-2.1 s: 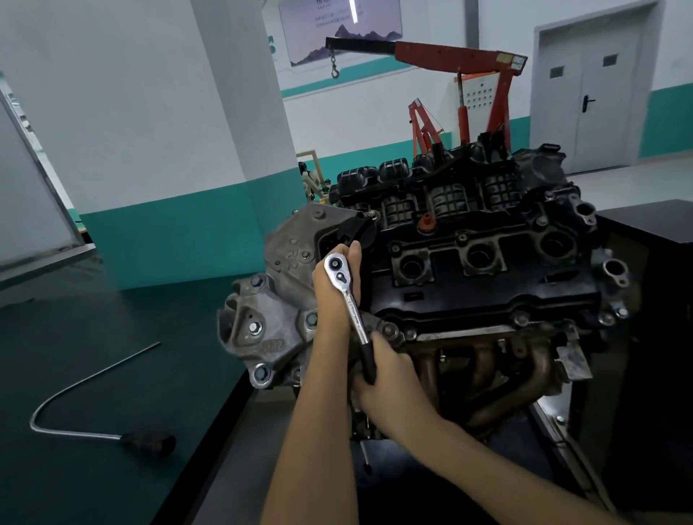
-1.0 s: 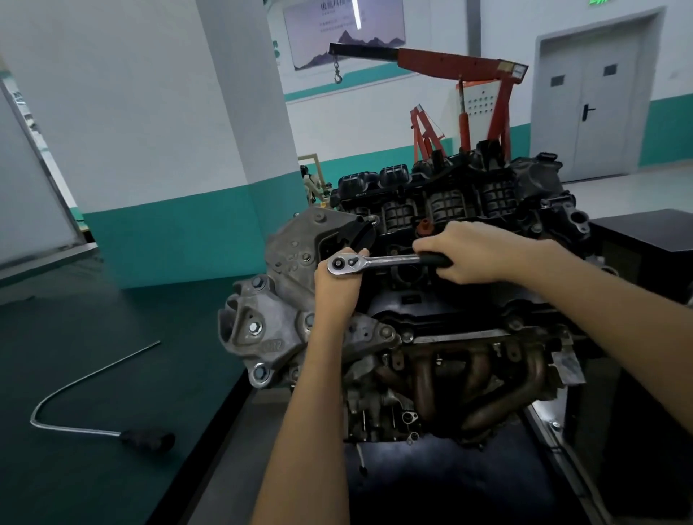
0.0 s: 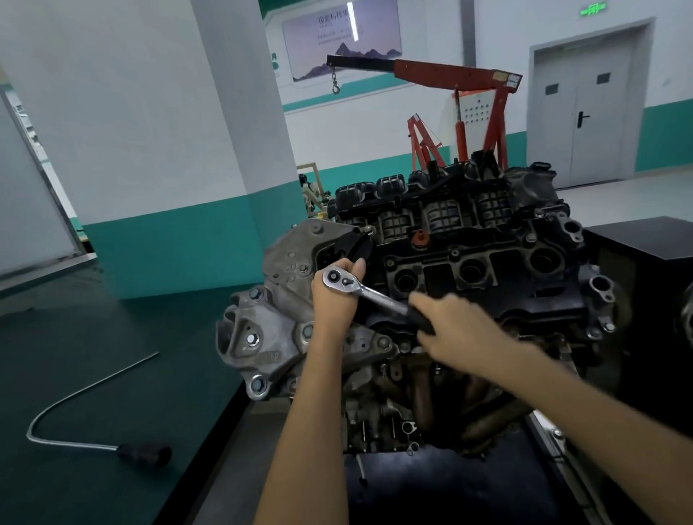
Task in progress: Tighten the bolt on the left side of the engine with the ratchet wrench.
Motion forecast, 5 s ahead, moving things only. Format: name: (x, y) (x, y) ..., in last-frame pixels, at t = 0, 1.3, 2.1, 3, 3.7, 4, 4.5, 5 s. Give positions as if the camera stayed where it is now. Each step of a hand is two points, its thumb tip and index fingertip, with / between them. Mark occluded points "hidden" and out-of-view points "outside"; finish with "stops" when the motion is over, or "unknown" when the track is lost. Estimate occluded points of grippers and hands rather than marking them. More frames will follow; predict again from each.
chrome ratchet wrench with black grip: (379, 299) (368, 310) (364, 318) (370, 308) (355, 319) (378, 274) (355, 320) (371, 299)
right hand: (412, 327)/(408, 308) (396, 357)/(390, 346) (367, 367)/(378, 368) (386, 347)/(395, 347) (363, 360)/(360, 359) (410, 280)/(405, 273) (360, 364)/(355, 365) (398, 329)/(402, 328)

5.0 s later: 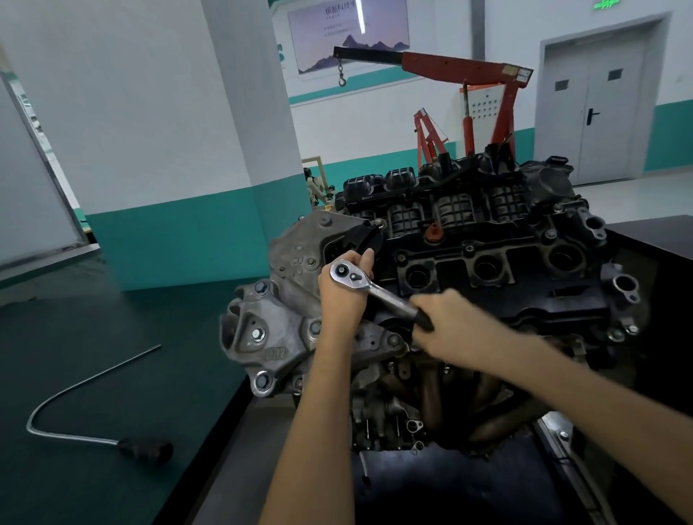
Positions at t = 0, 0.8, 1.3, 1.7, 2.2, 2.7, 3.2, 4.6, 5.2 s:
chrome ratchet wrench with black grip: (382, 294) (383, 291) (390, 285) (373, 310) (392, 267) (361, 319) (384, 296) (398, 273) (376, 311)
right hand: (410, 326)/(415, 326) (416, 317)/(418, 310) (429, 312)/(427, 307) (392, 367)/(395, 361) (432, 279)/(441, 272) (365, 387)/(365, 376) (413, 335)/(423, 332) (441, 292)/(434, 288) (400, 364)/(396, 360)

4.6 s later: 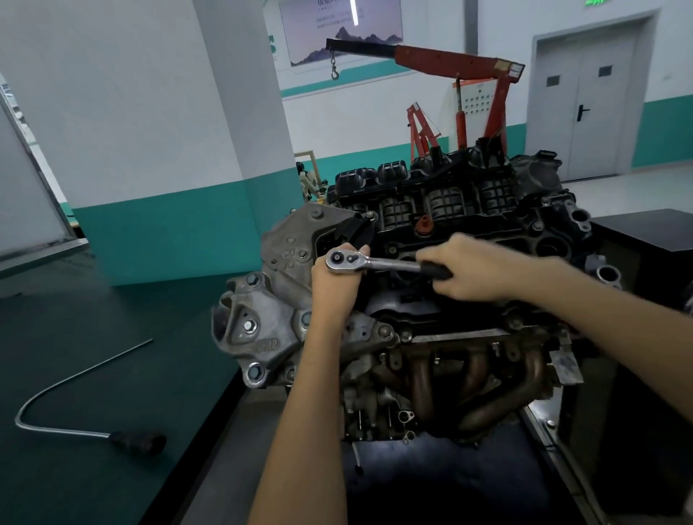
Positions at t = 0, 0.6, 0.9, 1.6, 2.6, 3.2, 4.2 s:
chrome ratchet wrench with black grip: (389, 265) (367, 303) (381, 265) (385, 258) (377, 275) (383, 273) (381, 256)
right hand: (431, 284)/(424, 280) (390, 354)/(387, 350) (429, 273)/(421, 271) (431, 266)/(425, 262) (422, 292)/(419, 285) (425, 291)/(414, 284) (428, 256)/(420, 256)

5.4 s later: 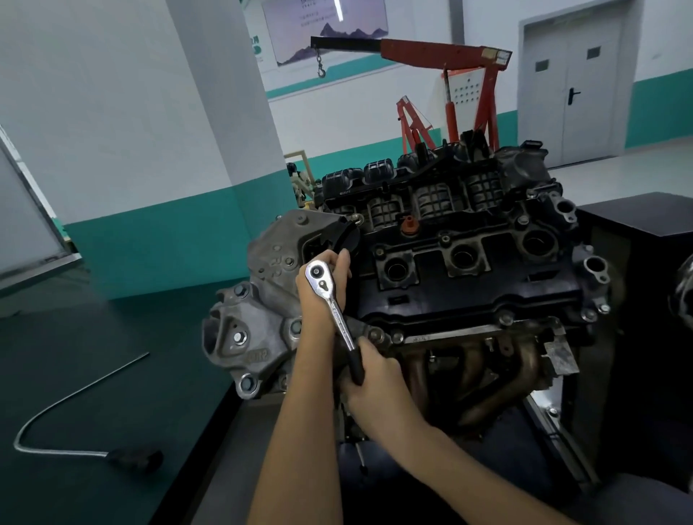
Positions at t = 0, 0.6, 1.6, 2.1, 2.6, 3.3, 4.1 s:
chrome ratchet wrench with black grip: (340, 322) (365, 290) (342, 321) (366, 277) (360, 304) (352, 312) (360, 305)
right hand: (345, 375)/(341, 366) (403, 321)/(405, 310) (346, 377)/(344, 367) (411, 289)/(403, 279) (390, 351)/(380, 342) (373, 365)/(366, 351) (386, 354)/(382, 340)

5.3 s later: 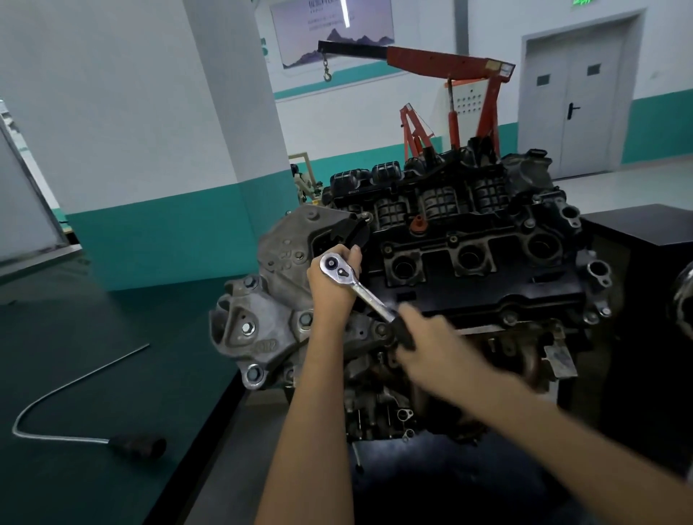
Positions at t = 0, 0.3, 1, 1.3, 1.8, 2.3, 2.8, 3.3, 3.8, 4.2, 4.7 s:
chrome ratchet wrench with black grip: (370, 299) (357, 310) (346, 315) (380, 265) (348, 315) (376, 274) (378, 288) (356, 310) (376, 268) (356, 310) (374, 291)
right hand: (395, 343)/(394, 324) (371, 362)/(367, 343) (345, 367)/(345, 346) (427, 274)/(409, 261) (353, 365)/(352, 342) (420, 287)/(408, 281) (411, 329)/(403, 318) (368, 364)/(367, 346) (422, 276)/(415, 264) (367, 361)/(363, 344) (408, 327)/(404, 313)

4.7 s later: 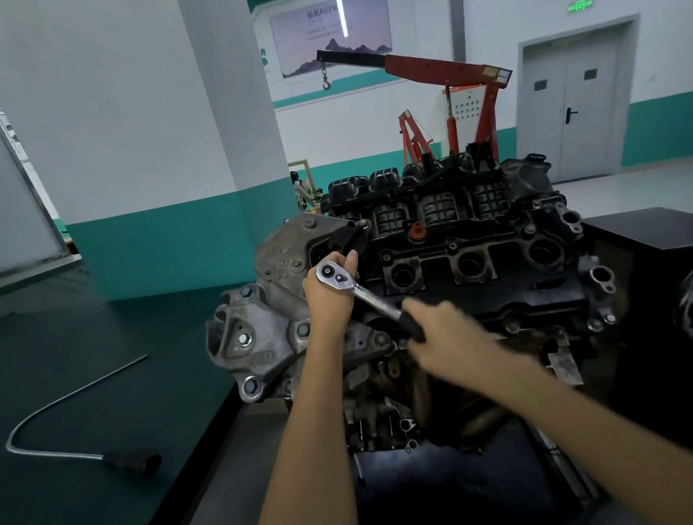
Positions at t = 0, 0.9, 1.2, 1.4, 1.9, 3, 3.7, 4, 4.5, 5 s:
chrome ratchet wrench with black grip: (372, 300) (357, 318) (378, 291) (375, 268) (367, 308) (378, 274) (379, 266) (365, 315) (380, 267) (349, 324)
right hand: (408, 337)/(404, 323) (373, 376)/(373, 364) (421, 324)/(412, 314) (423, 269)/(411, 259) (398, 358)/(390, 344) (427, 281)/(412, 272) (425, 266)/(407, 247) (384, 368)/(386, 350) (427, 271)/(407, 257) (355, 378)/(354, 359)

